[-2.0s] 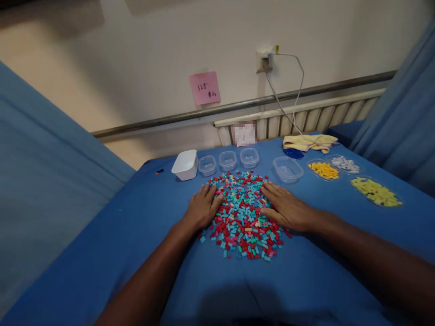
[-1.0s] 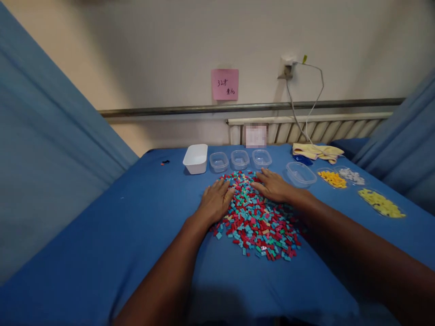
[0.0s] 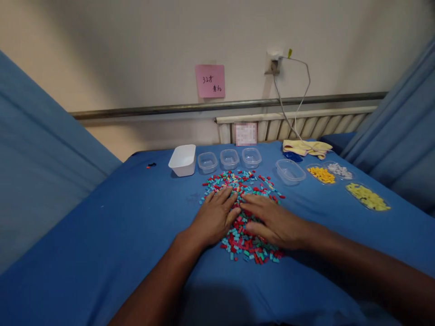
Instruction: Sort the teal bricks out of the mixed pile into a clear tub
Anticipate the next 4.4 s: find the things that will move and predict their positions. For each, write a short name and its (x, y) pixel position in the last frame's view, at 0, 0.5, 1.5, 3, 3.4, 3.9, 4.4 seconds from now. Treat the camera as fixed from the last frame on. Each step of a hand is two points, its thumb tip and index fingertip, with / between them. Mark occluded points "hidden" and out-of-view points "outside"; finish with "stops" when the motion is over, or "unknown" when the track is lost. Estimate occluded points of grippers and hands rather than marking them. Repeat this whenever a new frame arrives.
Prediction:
left hand: (241, 208)/(239, 194) (210, 181)/(213, 192) (214, 181)/(216, 190) (216, 183)/(216, 183) (206, 193)/(200, 184) (195, 206)/(188, 196) (164, 253)/(154, 241)
right hand: (246, 222)/(242, 207) (249, 177)/(253, 175) (290, 146)/(293, 145) (250, 190)/(259, 178) (238, 219)/(232, 198) (252, 203)/(244, 190) (297, 236)/(294, 235)

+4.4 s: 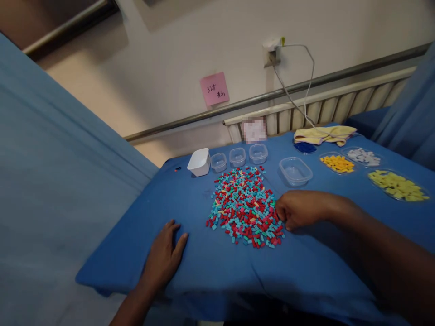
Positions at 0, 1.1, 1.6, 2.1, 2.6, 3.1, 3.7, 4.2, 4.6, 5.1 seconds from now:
pile of mixed small bricks: (245, 206) (245, 206) (245, 206) (245, 206) (245, 206) (242, 202) (240, 195) (240, 195) (240, 196) (240, 201)
left hand: (186, 234)/(181, 225) (174, 239)/(166, 231) (174, 241)/(164, 233) (199, 231)/(195, 216) (251, 205)/(257, 204) (255, 211)/(262, 205) (265, 218)/(271, 215) (254, 200)/(256, 186) (257, 225)/(266, 216) (212, 174)/(216, 174)
right hand: (295, 227)/(291, 226) (270, 199)/(265, 202) (268, 210)/(262, 210) (264, 215)/(260, 217) (265, 203)/(261, 201) (274, 200)/(270, 201) (276, 191)/(272, 192) (272, 198)/(267, 200) (275, 201)/(271, 203) (286, 198)/(277, 199)

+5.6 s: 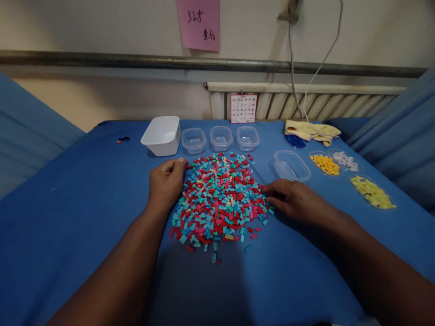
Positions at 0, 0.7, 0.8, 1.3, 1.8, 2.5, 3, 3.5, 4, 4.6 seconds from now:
right hand: (268, 199)/(261, 196) (267, 202)/(264, 196) (267, 203)/(265, 199) (264, 203)/(262, 205) (266, 201)/(261, 203) (274, 185)/(265, 183) (265, 199)/(257, 195) (260, 201)/(252, 201) (264, 197)/(263, 200) (261, 201)/(257, 204)

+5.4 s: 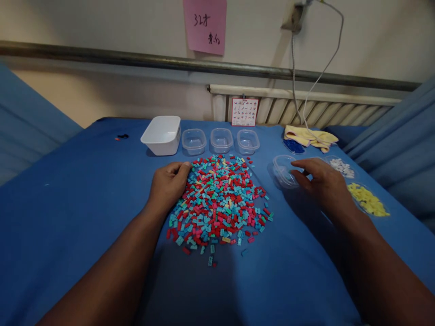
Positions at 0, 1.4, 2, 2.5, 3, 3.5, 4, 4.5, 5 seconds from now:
right hand: (295, 170)/(291, 166) (261, 214)/(258, 218) (297, 170)/(295, 166) (267, 213)/(261, 213) (275, 228)/(273, 230) (266, 233)/(262, 234) (272, 236)/(271, 239) (293, 184)/(294, 185) (273, 225)/(279, 232)

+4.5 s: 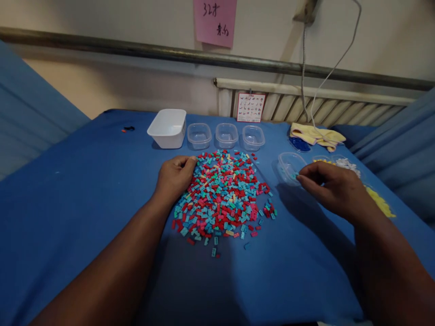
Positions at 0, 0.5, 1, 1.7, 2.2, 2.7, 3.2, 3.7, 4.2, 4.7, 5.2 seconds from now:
small teal brick: hidden hidden hidden hidden hidden hidden hidden hidden hidden (256, 202) (295, 168)
right hand: (298, 181)/(299, 181) (276, 220)/(281, 227) (293, 185)/(292, 185) (272, 196)/(266, 198) (266, 213)/(259, 215) (270, 206)/(267, 207) (279, 189)/(274, 186) (266, 217)/(263, 218) (255, 216)/(252, 216) (263, 204)/(258, 206) (295, 172)/(290, 168)

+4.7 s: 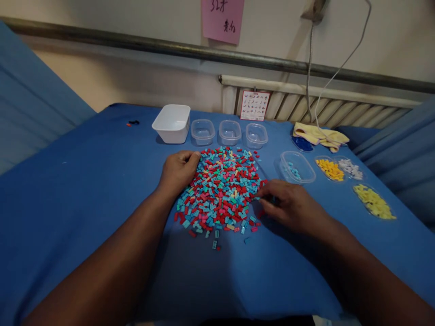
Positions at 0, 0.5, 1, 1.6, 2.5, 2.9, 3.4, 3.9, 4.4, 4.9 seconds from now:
small teal brick: (257, 198) (296, 166) hidden hidden hidden hidden hidden hidden hidden hidden
small teal brick: hidden hidden hidden hidden hidden hidden hidden hidden (256, 204) (297, 163)
left hand: (198, 154)/(199, 164) (199, 154)/(198, 165) (199, 155)/(198, 166) (199, 155)/(198, 167) (231, 228)/(235, 230) (225, 231)/(223, 240) (227, 223)/(225, 228) (224, 209)/(230, 214) (234, 187)/(232, 191) (229, 195)/(231, 199)
right hand: (263, 200)/(258, 202) (296, 171)/(291, 167) (256, 224)/(252, 230) (249, 229)/(250, 235) (246, 231)/(244, 234) (247, 237)/(245, 237) (245, 236)/(248, 242) (241, 232)/(244, 238) (256, 207)/(254, 207) (298, 165)/(296, 163)

